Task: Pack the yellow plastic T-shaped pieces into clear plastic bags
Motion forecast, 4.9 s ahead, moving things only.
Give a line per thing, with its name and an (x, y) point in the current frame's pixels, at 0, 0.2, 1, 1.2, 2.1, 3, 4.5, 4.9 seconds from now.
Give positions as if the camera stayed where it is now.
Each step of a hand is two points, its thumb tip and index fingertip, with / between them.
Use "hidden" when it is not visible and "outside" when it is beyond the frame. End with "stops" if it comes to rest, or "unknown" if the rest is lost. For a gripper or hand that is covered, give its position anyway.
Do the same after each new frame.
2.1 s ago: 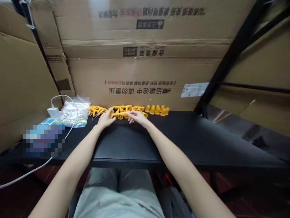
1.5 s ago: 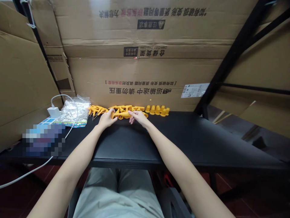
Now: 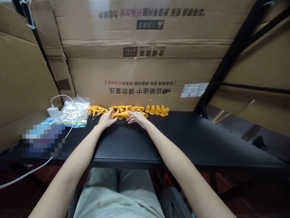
yellow T-handle corkscrew with sleeve: (121, 114) (122, 112) (143, 108) (141, 110) (142, 109) (142, 109) hidden hidden
yellow T-handle corkscrew: hidden hidden hidden hidden (97, 111) (97, 111) (104, 111) (107, 114)
yellow bell-shaped plastic sleeve: (148, 109) (148, 109) hidden hidden hidden hidden (151, 110) (151, 101)
left hand: (117, 118)/(116, 114) (118, 117)/(116, 107) (115, 118)/(115, 110) (114, 117)/(115, 113) (99, 117)/(98, 115) (101, 106)/(102, 107) (109, 111)/(109, 110) (110, 116)/(111, 113)
right hand: (127, 111)/(127, 116) (130, 109)/(128, 111) (142, 112)/(144, 107) (141, 114)/(142, 108) (143, 113)/(144, 107) (144, 112)/(144, 107) (151, 115)/(148, 112) (149, 103)/(149, 100)

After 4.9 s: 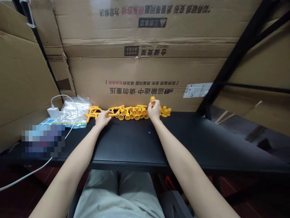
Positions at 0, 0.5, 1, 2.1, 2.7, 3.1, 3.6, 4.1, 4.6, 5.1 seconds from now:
yellow T-handle corkscrew: (107, 114) (112, 116) (112, 115) (115, 116) stops
yellow bell-shaped plastic sleeve: (153, 101) (130, 115) (128, 115) (126, 115) stops
right hand: (151, 103)/(150, 100) (133, 118)/(129, 113) (129, 117)/(124, 112) (128, 118)/(123, 113) (129, 118)/(126, 110) (128, 112)/(131, 117) (130, 109)/(131, 120) (131, 108)/(131, 121) (130, 108)/(132, 119) (128, 117)/(127, 109)

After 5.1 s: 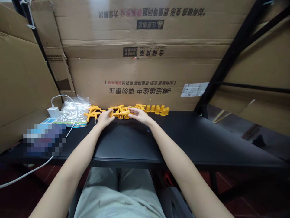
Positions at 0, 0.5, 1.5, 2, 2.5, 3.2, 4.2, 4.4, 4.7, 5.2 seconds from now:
yellow T-handle corkscrew: (115, 114) (115, 114) (115, 114) (115, 115) (116, 115) (116, 115) (118, 108) (130, 98) (127, 103) (127, 107)
yellow bell-shaped plastic sleeve: (126, 113) (125, 113) (126, 114) (126, 114) (126, 114) (126, 114) (129, 108) (139, 103) (133, 109) hidden
left hand: (113, 116)/(114, 111) (116, 117)/(115, 112) (117, 118)/(116, 113) (117, 118)/(115, 113) (118, 118)/(117, 113) (117, 118)/(116, 113) (118, 117)/(115, 106) (116, 116)/(114, 108) (116, 117)/(116, 113) (112, 117)/(113, 116)
right hand: (128, 116)/(127, 109) (128, 113)/(127, 110) (128, 111)/(129, 116) (127, 117)/(127, 111) (128, 109)/(131, 118) (127, 117)/(127, 113) (131, 108)/(133, 106) (137, 106)/(141, 101) (133, 111)/(131, 106) (129, 116)/(126, 108)

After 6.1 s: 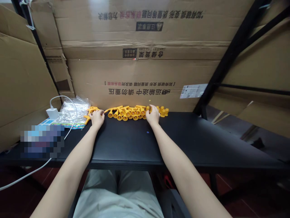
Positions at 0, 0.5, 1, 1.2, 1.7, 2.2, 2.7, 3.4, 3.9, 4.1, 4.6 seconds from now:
yellow T-handle corkscrew: (99, 112) (104, 116) (105, 117) (106, 117) (105, 116) (104, 115) (105, 111) (112, 116) (114, 116) stops
yellow bell-shaped plastic sleeve: hidden hidden hidden hidden (150, 111) (152, 113) (152, 104) (128, 115) stops
left hand: (103, 114)/(104, 113) (106, 115)/(106, 111) (106, 116)/(106, 116) (107, 116)/(107, 118) (106, 114)/(107, 115) (106, 115)/(108, 113) (107, 111)/(108, 109) (112, 119)/(112, 115) (114, 118)/(115, 114) stops
right hand: (148, 111)/(149, 105) (151, 117)/(150, 114) unknown

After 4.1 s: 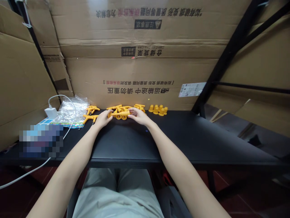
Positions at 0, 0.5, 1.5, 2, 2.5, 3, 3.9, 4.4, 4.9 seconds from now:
yellow T-handle corkscrew: (113, 114) (114, 114) (114, 113) (115, 113) (115, 114) (114, 114) (115, 114) (114, 114) (115, 102)
yellow bell-shaped plastic sleeve: (125, 113) (125, 113) (126, 113) (127, 113) (126, 113) (125, 112) (125, 113) (125, 112) (123, 107)
left hand: (112, 116)/(114, 111) (113, 117)/(115, 112) (113, 116)/(115, 111) (114, 116)/(115, 111) (114, 116)/(115, 111) (115, 117)/(115, 111) (116, 117)/(115, 112) (117, 117)/(115, 111) (102, 116)/(102, 111)
right hand: (128, 116)/(127, 111) (127, 115)/(127, 112) (128, 111)/(129, 113) (130, 108)/(128, 116) (128, 109)/(129, 118) (127, 113)/(127, 110) (128, 112)/(127, 112) (127, 111)/(127, 111) (121, 108)/(119, 103)

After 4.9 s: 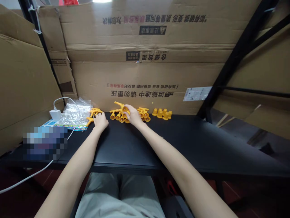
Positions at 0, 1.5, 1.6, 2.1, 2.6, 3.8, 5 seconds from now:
yellow T-handle corkscrew: hidden (107, 121) (107, 121) (109, 122) (111, 123) (115, 120) (117, 119)
yellow bell-shaped plastic sleeve: (166, 116) (166, 116) (166, 116) (168, 116) (169, 118) (133, 118) (131, 119)
left hand: (105, 119)/(105, 114) (108, 122)/(106, 119) (106, 122)/(107, 119) (106, 123)/(109, 120) (109, 125)/(111, 123) (114, 123)/(114, 121) (116, 121)/(117, 116)
right hand: (125, 112)/(123, 106) (166, 120)/(163, 119) (165, 120)/(162, 118) (164, 120)/(164, 117) (163, 121)/(164, 118) (135, 121)/(131, 116) (132, 122)/(130, 117)

